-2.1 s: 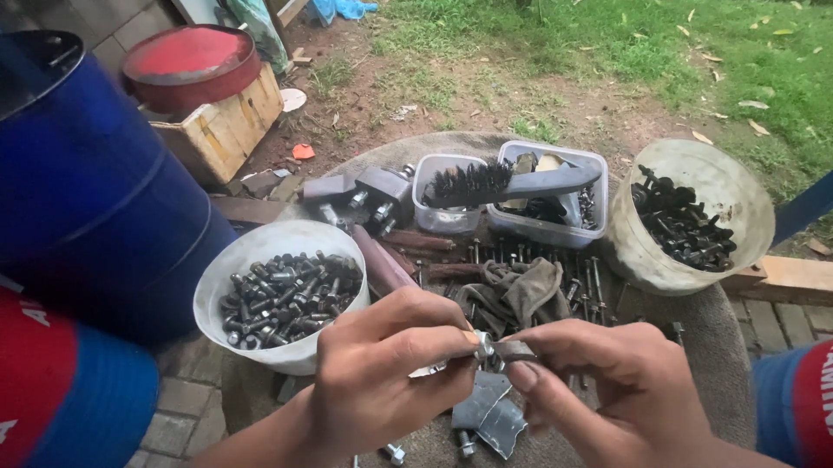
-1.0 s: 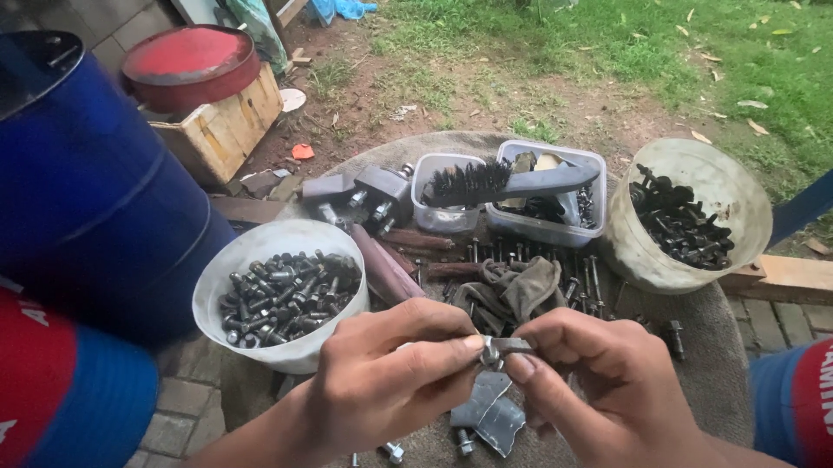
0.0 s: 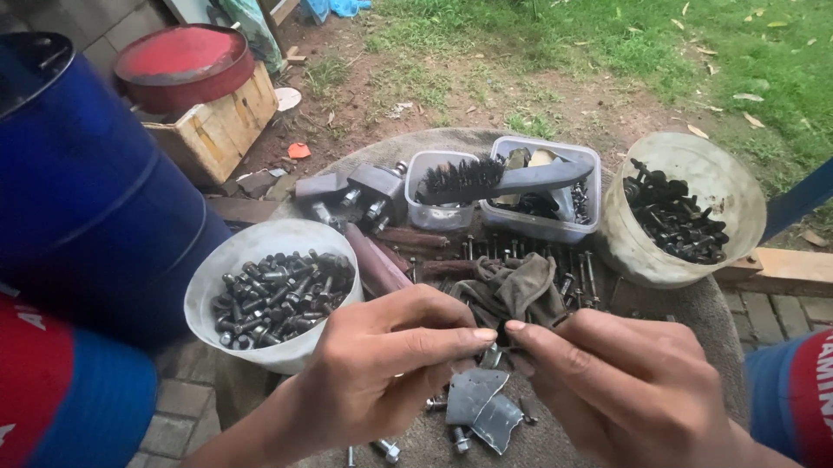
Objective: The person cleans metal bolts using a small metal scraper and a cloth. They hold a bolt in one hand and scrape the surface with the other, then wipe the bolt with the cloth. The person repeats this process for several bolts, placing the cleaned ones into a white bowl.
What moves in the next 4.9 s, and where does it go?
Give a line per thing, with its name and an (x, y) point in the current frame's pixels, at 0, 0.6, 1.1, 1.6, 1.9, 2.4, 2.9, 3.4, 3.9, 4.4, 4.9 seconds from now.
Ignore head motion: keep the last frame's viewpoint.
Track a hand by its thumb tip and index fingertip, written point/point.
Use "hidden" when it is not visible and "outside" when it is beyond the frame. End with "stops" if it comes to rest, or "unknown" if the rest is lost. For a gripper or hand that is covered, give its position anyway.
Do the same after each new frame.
silver flange bolt: (489, 355) (488, 353) (486, 349) (482, 345) (478, 346) (479, 349) (479, 345) (477, 347) (466, 332) (469, 339) (460, 337)
flat metal scraper: (521, 341) (521, 343) (518, 338) (513, 342) (515, 343) (516, 340) (518, 338) (508, 347) (512, 330) (507, 334) (501, 338)
left hand: (458, 354)/(491, 333) (458, 350)/(490, 337) (458, 350)/(485, 336) (464, 347)/(481, 331) (459, 344)/(475, 332) (460, 350)/(476, 336) (465, 345)/(472, 336) (467, 342)/(473, 340) (449, 324)/(460, 339) (457, 330)/(461, 346) (456, 316)/(447, 351)
right hand: (532, 352)/(514, 323) (526, 355)/(512, 323) (515, 349)/(503, 335) (523, 354)/(511, 328) (520, 352)/(513, 327) (517, 355)/(518, 333) (513, 352)/(508, 331) (506, 362)/(496, 340) (521, 341)/(501, 311) (518, 351)/(507, 319) (516, 351)/(500, 321)

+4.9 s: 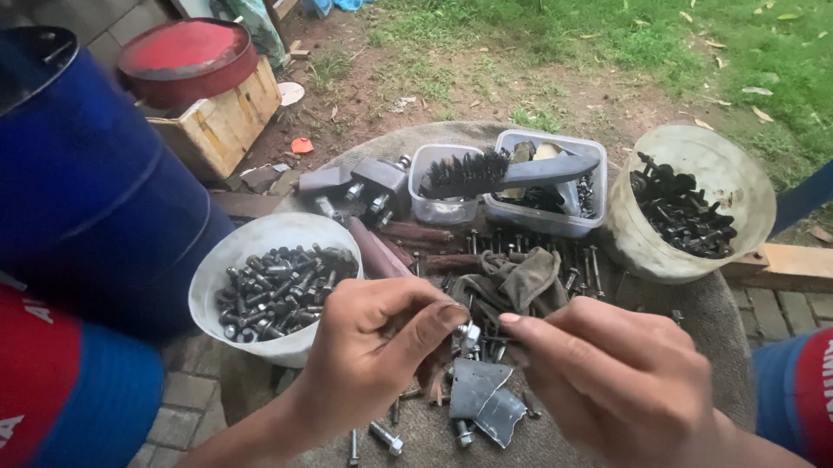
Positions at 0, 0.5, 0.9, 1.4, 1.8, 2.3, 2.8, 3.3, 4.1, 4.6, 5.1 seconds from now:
silver flange bolt: (466, 334) (464, 333) (459, 303) (457, 310) (466, 321) (466, 321) (460, 299) (449, 263) (482, 314) (483, 325) (502, 351)
flat metal scraper: (508, 335) (500, 335) (523, 295) (516, 316) (511, 328) (509, 335) (519, 313) (501, 391) stops
dirty grey cloth: (517, 281) (517, 281) (517, 281) (517, 281) (517, 281) (517, 281) (517, 281) (517, 281) (489, 273) (493, 307) (554, 360)
left hand: (461, 313)/(452, 349) (467, 311)/(463, 333) (446, 294)/(451, 306) (449, 311)/(453, 313) (466, 320)/(465, 319) (464, 324)/(459, 328) (448, 300)/(454, 305) (448, 282)/(445, 265) (473, 330)/(466, 312) (481, 348)/(467, 335) (489, 368)/(482, 342)
right hand: (522, 348)/(506, 318) (507, 356)/(490, 328) (526, 310)/(510, 290) (517, 326)/(502, 296) (521, 334)/(513, 305) (513, 347)/(496, 312) (526, 329)/(503, 312) (478, 410)/(473, 401) (492, 340)/(506, 303) (506, 348)/(512, 320) (569, 312)/(558, 305)

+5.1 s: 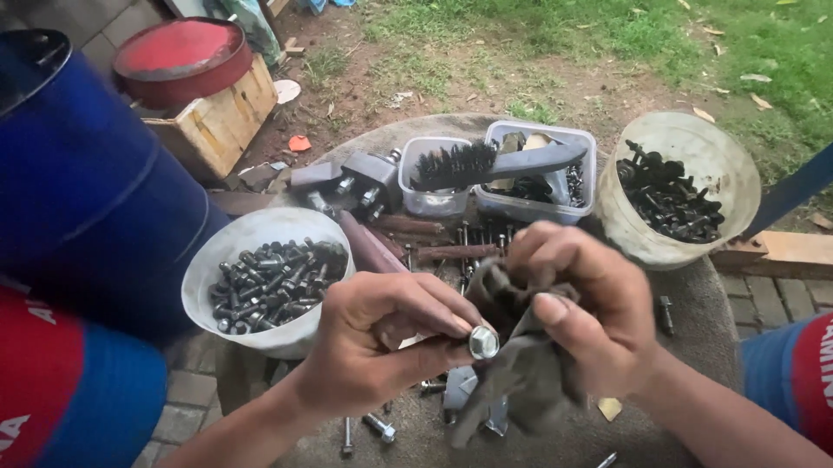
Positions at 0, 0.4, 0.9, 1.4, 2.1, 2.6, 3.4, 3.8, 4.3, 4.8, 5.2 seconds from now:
silver flange bolt: (482, 342) (469, 320) (434, 267) (444, 279) (442, 321) (437, 309) (441, 309) (421, 262) (430, 272) (436, 273) (445, 285)
flat metal scraper: (477, 380) (477, 380) (477, 380) (507, 370) (496, 319) (492, 318) (476, 314) (452, 343) (463, 334) stops
dirty grey cloth: (523, 348) (473, 304) (500, 253) (502, 253) (502, 253) (502, 253) (502, 253) (502, 253) (496, 268) (497, 272) (504, 274)
left hand: (468, 359)/(461, 333) (452, 335)/(452, 315) (431, 285)/(422, 275) (447, 291)/(449, 272) (440, 329)/(438, 308) (437, 324)/(421, 325) (443, 327)/(420, 329) (428, 277)/(414, 240) (435, 278)/(437, 251) (443, 283)/(445, 254) (447, 294)/(446, 269)
right hand: (546, 302)/(538, 296) (480, 353)/(492, 327) (483, 338)/(464, 339) (505, 389)/(505, 386) (498, 347)/(492, 307) (479, 342)/(489, 310) (477, 334)/(499, 319) (461, 363)/(450, 340) (518, 263)/(523, 216) (520, 259)/(501, 208) (532, 235)/(527, 220)

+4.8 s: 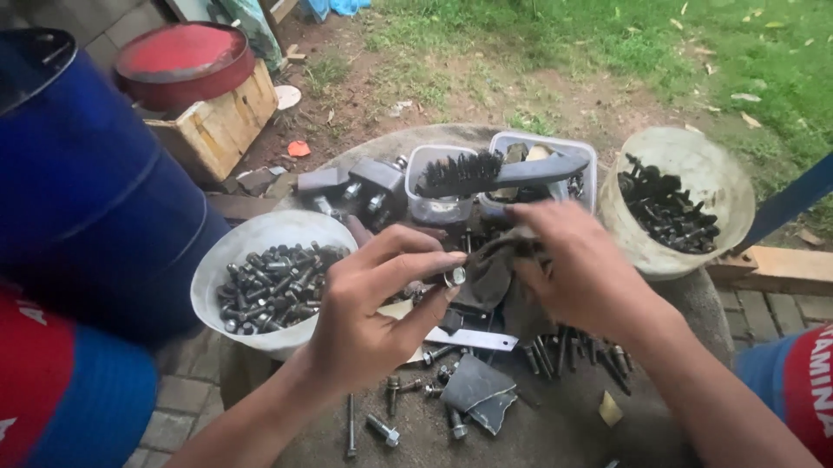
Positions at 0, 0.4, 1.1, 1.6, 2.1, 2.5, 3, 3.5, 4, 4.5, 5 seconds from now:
silver flange bolt: (452, 276) (460, 287) (479, 310) (467, 280) (461, 262) (472, 281) (470, 298) (453, 322) hidden hidden hidden
dirty grey cloth: (505, 277) (519, 276) (484, 350) (546, 233) (504, 275) (491, 304) (498, 310) (487, 274) stops
left hand: (457, 285)/(461, 257) (461, 296)/(462, 271) (472, 318)/(474, 313) (463, 301)/(470, 259) (457, 295)/(471, 239) (480, 319)/(466, 263) (493, 327)/(471, 272) (446, 334)/(462, 298) (356, 465)/(362, 425) (374, 449)/(363, 428) (352, 458)/(357, 437)
right hand: (525, 266)/(508, 215) (544, 241)/(540, 226) (503, 319)/(509, 318) (586, 188)/(591, 186) (510, 278)/(500, 244) (491, 299)/(480, 271) (487, 297)/(478, 282) (466, 310)/(451, 275) (391, 441)/(384, 432) (391, 455)/(388, 431) (451, 254)/(456, 256)

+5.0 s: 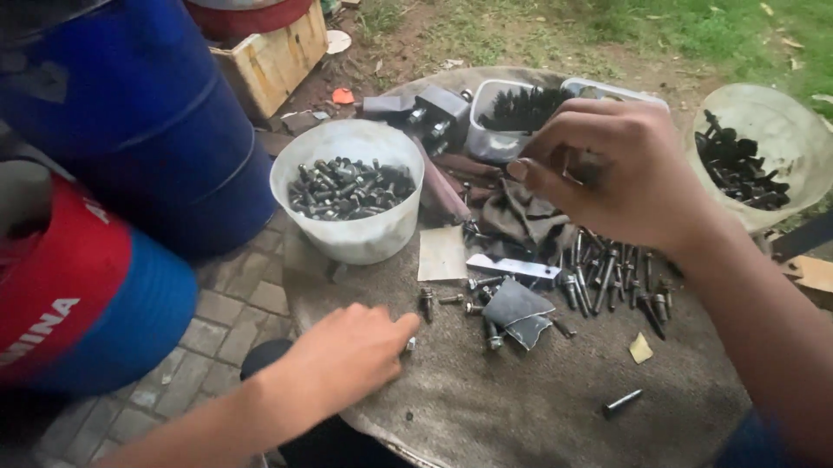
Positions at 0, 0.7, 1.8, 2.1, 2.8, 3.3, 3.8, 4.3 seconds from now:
dark flange bolt: (426, 304) (426, 304) (426, 302) (450, 282) (391, 244) hidden hidden hidden
thick hex-head bolt: (492, 334) (492, 334) (492, 334) (492, 334) (492, 334) (492, 334) (591, 215) (557, 163)
left hand: (384, 357)/(390, 340) (356, 192)/(354, 190) (380, 191)/(368, 146) (439, 296)/(436, 253) (420, 243)/(424, 226) (496, 232)/(495, 209) (539, 187)/(568, 185) (563, 164)/(570, 149)
right hand: (519, 164)/(522, 168) (504, 348)/(486, 328) (432, 323)/(420, 288) (451, 298)/(437, 274) (463, 316)/(462, 279) (499, 337)/(489, 332) (584, 239)/(569, 217) (565, 197)/(566, 172)

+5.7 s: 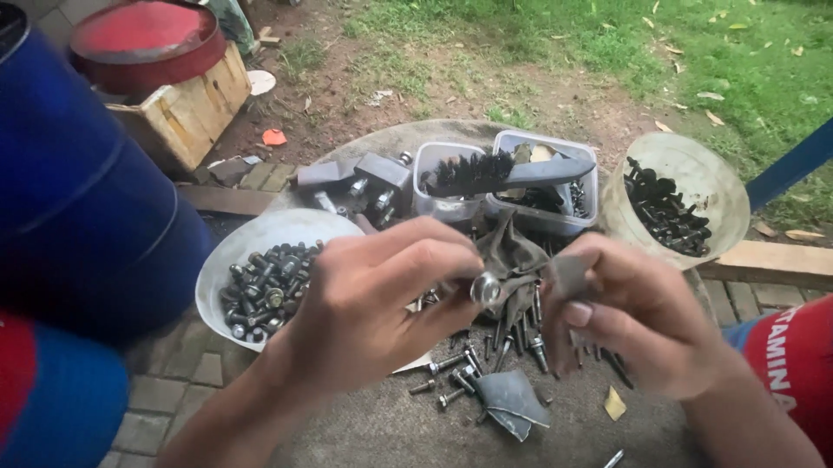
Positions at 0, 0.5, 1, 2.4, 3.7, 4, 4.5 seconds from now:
flat metal scraper: (569, 277) (539, 294) (543, 306) (535, 348) (529, 334) (529, 338) (532, 350)
thick hex-head bolt: (484, 289) (515, 292) (517, 286) (513, 309) (502, 305) (509, 312) (516, 320)
left hand: (491, 289)/(475, 278) (504, 298)/(499, 273) (507, 297)/(513, 267) (523, 328)/(497, 312) (510, 309)/(485, 306) (509, 322)/(489, 314) (516, 332)/(498, 317)
right hand: (567, 312)/(551, 324) (553, 318)/(535, 299) (555, 321)/(542, 332) (543, 357)/(536, 343) (538, 349)/(525, 345) (533, 350)/(522, 340) (534, 357)/(520, 353)

